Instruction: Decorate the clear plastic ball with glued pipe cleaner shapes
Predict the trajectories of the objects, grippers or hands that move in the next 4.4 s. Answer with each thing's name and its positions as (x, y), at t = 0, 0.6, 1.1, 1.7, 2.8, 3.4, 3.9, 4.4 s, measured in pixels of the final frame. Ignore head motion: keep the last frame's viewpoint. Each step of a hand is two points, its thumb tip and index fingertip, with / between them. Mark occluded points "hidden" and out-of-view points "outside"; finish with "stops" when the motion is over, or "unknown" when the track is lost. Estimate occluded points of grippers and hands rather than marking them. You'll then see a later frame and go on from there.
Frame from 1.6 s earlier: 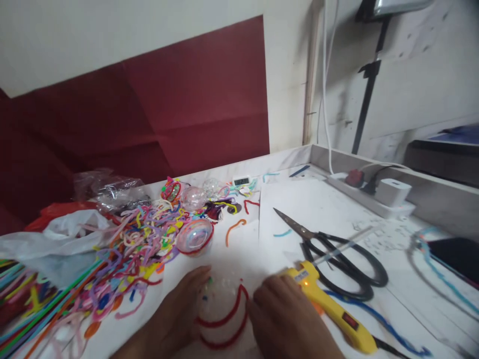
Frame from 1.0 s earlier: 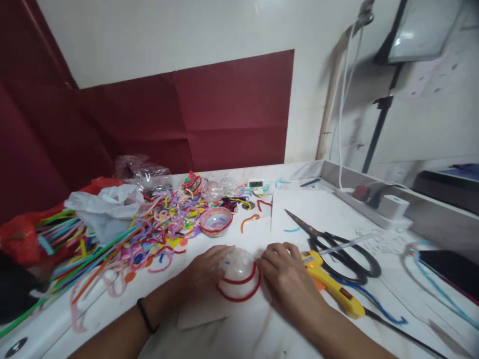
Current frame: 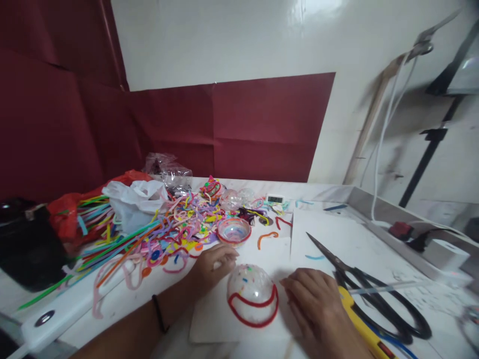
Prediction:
left hand: (234, 262)/(238, 258) (245, 281)/(250, 271) (244, 282)/(249, 273) (241, 285)/(244, 266) (241, 283)/(243, 265) (240, 282)/(244, 266) (244, 262)/(250, 268) (246, 263)/(243, 272)
right hand: (290, 293)/(278, 289) (257, 275)/(255, 284) (258, 276)/(254, 285) (251, 265)/(249, 270) (248, 271)/(249, 275) (256, 269)/(252, 271) (274, 287)/(263, 288) (273, 290)/(256, 282)

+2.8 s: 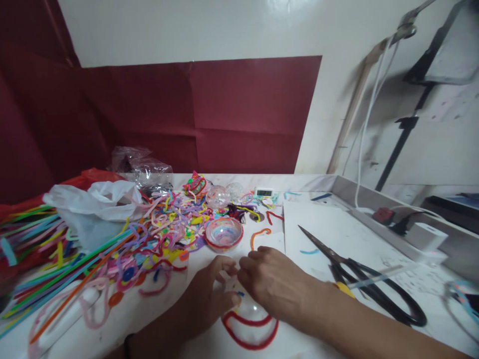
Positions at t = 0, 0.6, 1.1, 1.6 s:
left hand: (236, 297)/(236, 275) (235, 296)/(238, 275) (239, 273)/(245, 278) (240, 274)/(238, 283)
right hand: (244, 282)/(245, 286) (253, 278)/(248, 282) (276, 301)/(264, 304) (276, 307)/(255, 297)

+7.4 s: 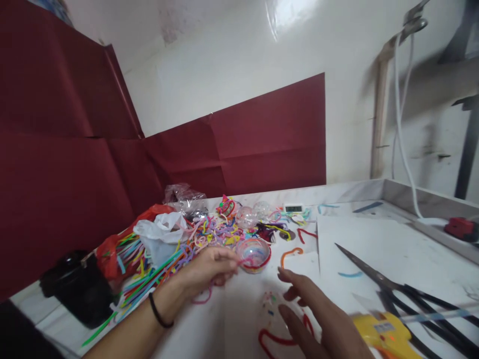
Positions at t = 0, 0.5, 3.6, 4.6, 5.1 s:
short pink pipe cleaner piece: (245, 263) (290, 315) hidden (285, 275) (285, 275)
red and light blue pipe cleaner bits: hidden hidden hidden (225, 235) (237, 266)
left hand: (241, 267)/(240, 269) (210, 296)/(213, 302) (242, 230)/(239, 228) (223, 228)/(223, 233) (232, 266)/(228, 267)
right hand: (288, 307)/(281, 276) (299, 315)/(295, 321) unknown

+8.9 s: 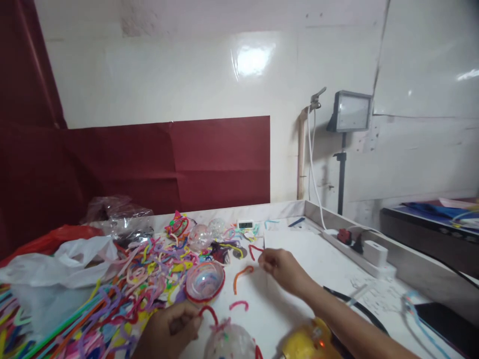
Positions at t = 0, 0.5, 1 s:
short curved dark red pipe cleaner: (210, 311) (210, 321) (210, 330)
V-shaped dark red pipe cleaner: (254, 248) (253, 251) (233, 260)
right hand: (254, 265)/(257, 268) (255, 251)/(257, 246) (235, 261)/(239, 262)

